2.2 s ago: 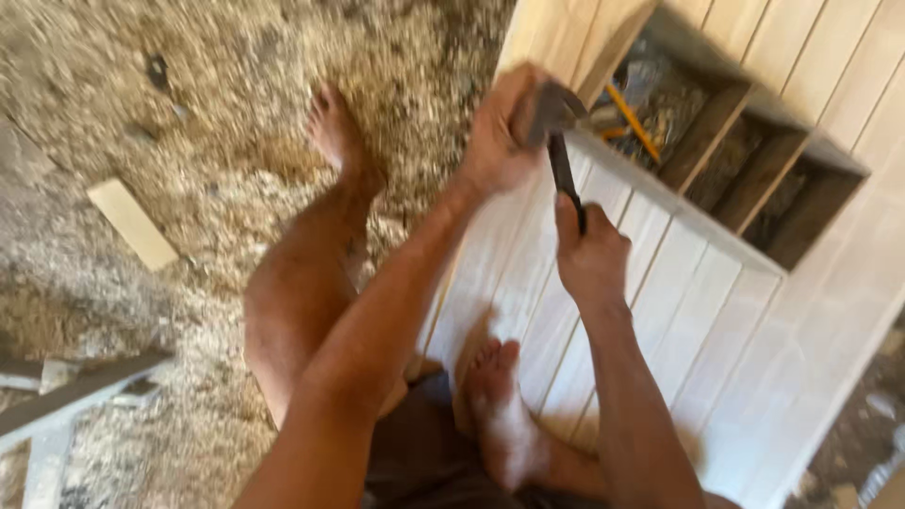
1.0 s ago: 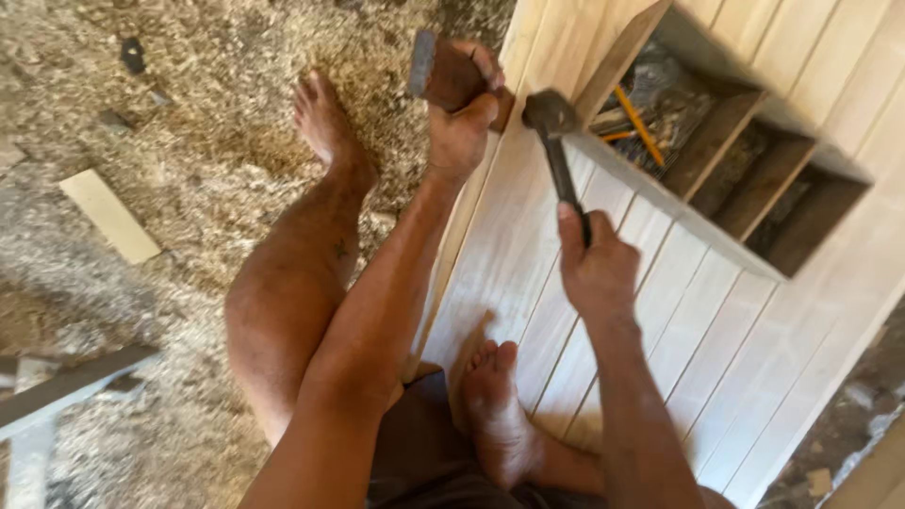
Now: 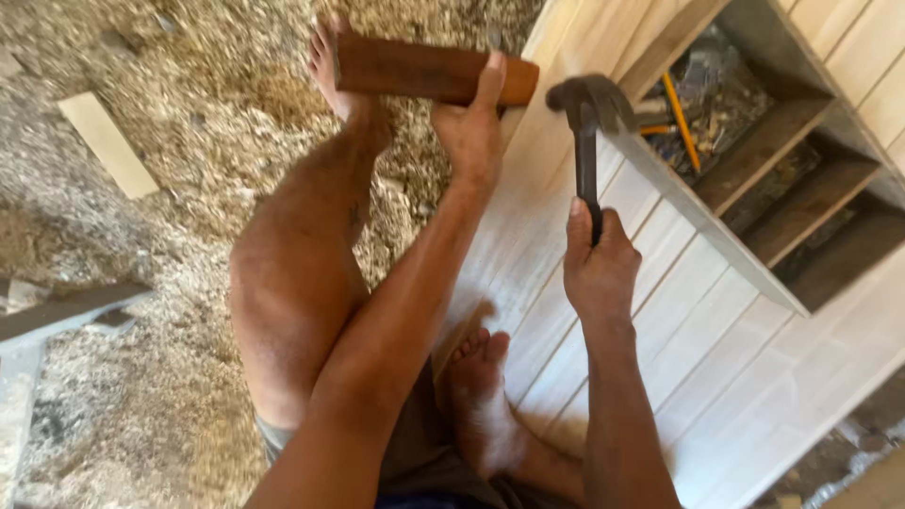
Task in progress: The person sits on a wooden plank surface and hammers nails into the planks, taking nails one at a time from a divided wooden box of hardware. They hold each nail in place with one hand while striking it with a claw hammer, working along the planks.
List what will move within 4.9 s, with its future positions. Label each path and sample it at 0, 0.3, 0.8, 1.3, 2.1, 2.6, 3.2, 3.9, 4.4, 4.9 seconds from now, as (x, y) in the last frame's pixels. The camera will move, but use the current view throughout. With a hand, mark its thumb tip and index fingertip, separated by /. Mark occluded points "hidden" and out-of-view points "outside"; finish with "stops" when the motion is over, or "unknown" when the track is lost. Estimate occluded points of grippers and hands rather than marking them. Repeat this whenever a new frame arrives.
black claw hammer: (585, 141) (584, 139) (588, 139) (592, 143) (583, 116) (620, 251) (784, 346) (747, 334) (743, 326) (741, 324)
reddish-brown wooden wedge: (431, 72) (454, 41) (501, 63) (571, 95) (465, 34) (566, 229) (713, 277) stops
left hand: (498, 63)/(489, 64) (530, 71)/(521, 68) (550, 78)/(536, 86) (543, 107)/(539, 69) (529, 70)/(525, 74) (578, 276)/(564, 264) (781, 208)/(770, 206) (774, 197)/(776, 186) (777, 205)/(772, 199) unknown
right hand: (574, 203)/(580, 231) (575, 202)/(579, 233) (586, 193)/(592, 220) (586, 174)/(594, 202) (572, 174)/(580, 198) (617, 307)/(619, 329) (746, 384)/(712, 392) (720, 368)/(692, 388) (712, 359)/(685, 380) (713, 357)/(684, 376)

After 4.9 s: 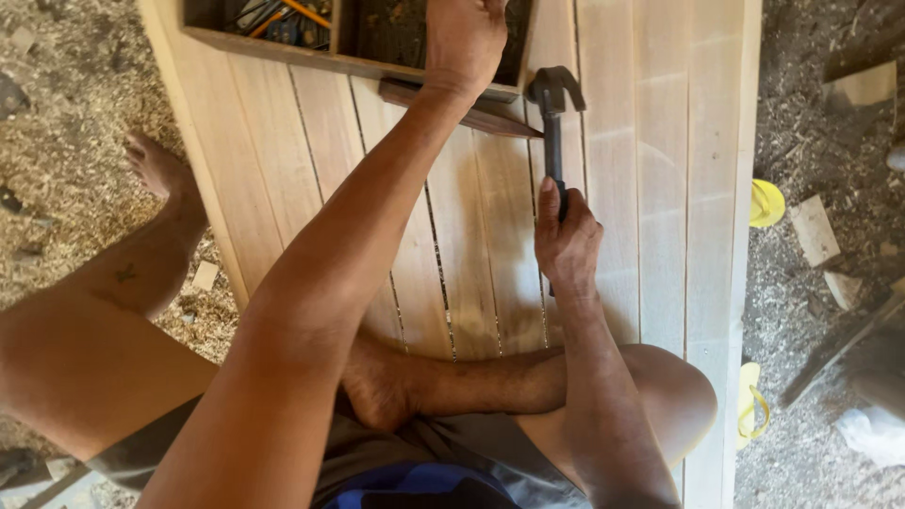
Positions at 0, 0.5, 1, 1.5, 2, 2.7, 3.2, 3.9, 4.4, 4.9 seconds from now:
black claw hammer: (553, 130) (584, 119) (339, 237) (305, 234) (291, 236) (358, 258) (357, 232) (460, 205) (426, 217) (443, 208)
right hand: (550, 180)/(554, 218) (548, 195)/(545, 218) (356, 277)/(387, 279) (328, 291)/(364, 303) (318, 295)/(351, 301) (320, 328)/(358, 315) (330, 284)/(354, 276) (477, 242)/(512, 260) (448, 243)/(483, 252) (458, 250)/(485, 256)

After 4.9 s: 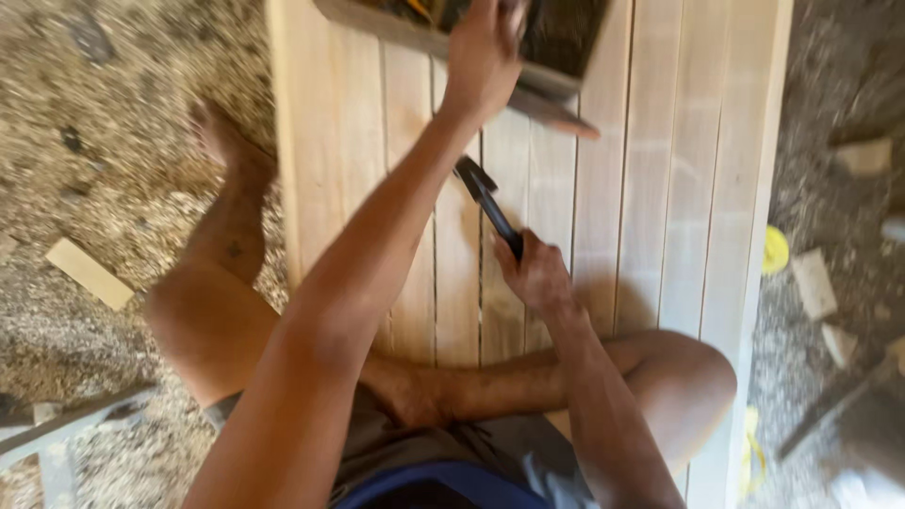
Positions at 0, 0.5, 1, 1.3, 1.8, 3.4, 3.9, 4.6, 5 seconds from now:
black claw hammer: (486, 199) (496, 193) (437, 191) (395, 199) (401, 200) (481, 219) (547, 164) (485, 206) (496, 189)
small metal nail: hidden hidden hidden hidden hidden hidden (454, 161) (484, 260) (393, 183)
left hand: (487, 32)/(496, 12) (364, 174)/(366, 165) (363, 184)/(369, 175) (366, 185)/(369, 172) (370, 183)/(373, 170) outside (450, 168)/(452, 148) (484, 264)/(484, 263) (391, 189)/(396, 180)
right hand: (495, 238)/(517, 250) (499, 231)/(522, 247) (456, 236)/(479, 263) (414, 236)/(443, 255) (420, 237)/(446, 257) (505, 250)/(534, 266) (523, 238)/(530, 240) (487, 260)/(494, 260) (505, 252)/(515, 254)

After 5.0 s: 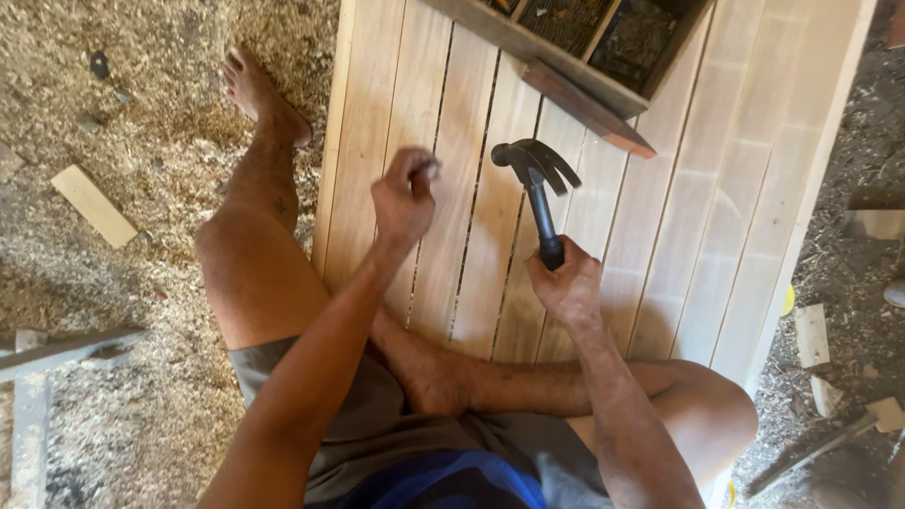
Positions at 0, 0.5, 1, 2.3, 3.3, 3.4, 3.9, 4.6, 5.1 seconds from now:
black claw hammer: (536, 191) (520, 200) (497, 187) (564, 182) (542, 200) (532, 204) (533, 201) (585, 212) (600, 200)
small metal nail: (434, 167) (456, 160) (460, 156) hidden hidden hidden hidden hidden hidden
small metal nail: hidden hidden hidden (540, 242) (503, 164) hidden hidden hidden hidden
left hand: (430, 173)/(439, 164) (446, 168)/(453, 167) (451, 167)/(457, 161) (523, 248)/(533, 235) (492, 173)/(500, 168) (492, 173)/(500, 167) (493, 169)/(502, 165) (564, 112)/(577, 103) unknown
right hand: (534, 254)/(543, 258) (528, 258)/(541, 258) (509, 251)/(522, 252) (542, 248)/(547, 255) (538, 249)/(554, 267) (536, 249)/(552, 264) (534, 254)/(551, 264) (586, 271)/(602, 280) (607, 253)/(621, 268)

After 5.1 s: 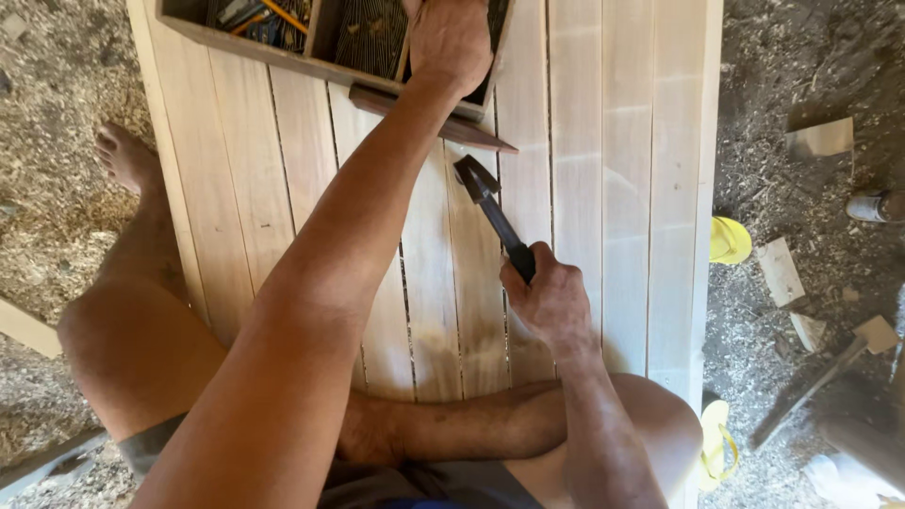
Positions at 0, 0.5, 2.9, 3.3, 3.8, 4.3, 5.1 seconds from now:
black claw hammer: (489, 206) (493, 202) (492, 201) (496, 202) (478, 217) (456, 232) (497, 219)
small metal nail: hidden hidden hidden (368, 173) (425, 198) hidden hidden
right hand: (509, 261)/(529, 273) (509, 260)/(528, 270) (505, 262)/(519, 269) (505, 263)/(519, 265) (484, 273)/(502, 287) (478, 274)/(500, 296) (511, 263)/(522, 289)

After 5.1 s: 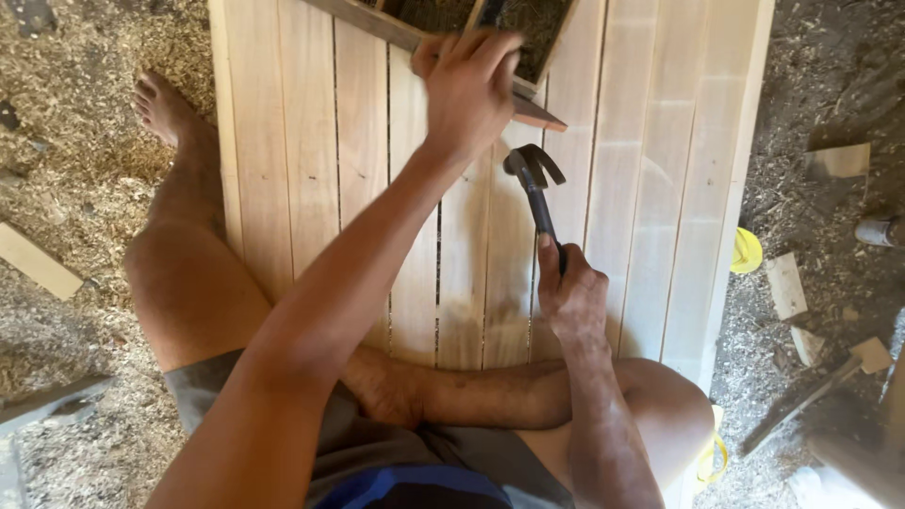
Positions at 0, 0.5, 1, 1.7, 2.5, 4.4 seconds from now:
black claw hammer: (536, 198) (535, 189) (533, 184) (591, 207) (573, 205) (630, 202)
small metal nail: hidden hidden hidden (498, 152) (514, 171) hidden
right hand: (547, 240)/(553, 268) (544, 232)/(552, 265) (544, 226)/(555, 260) (593, 254)/(584, 288) (573, 252)/(576, 279) (621, 247)/(602, 289)

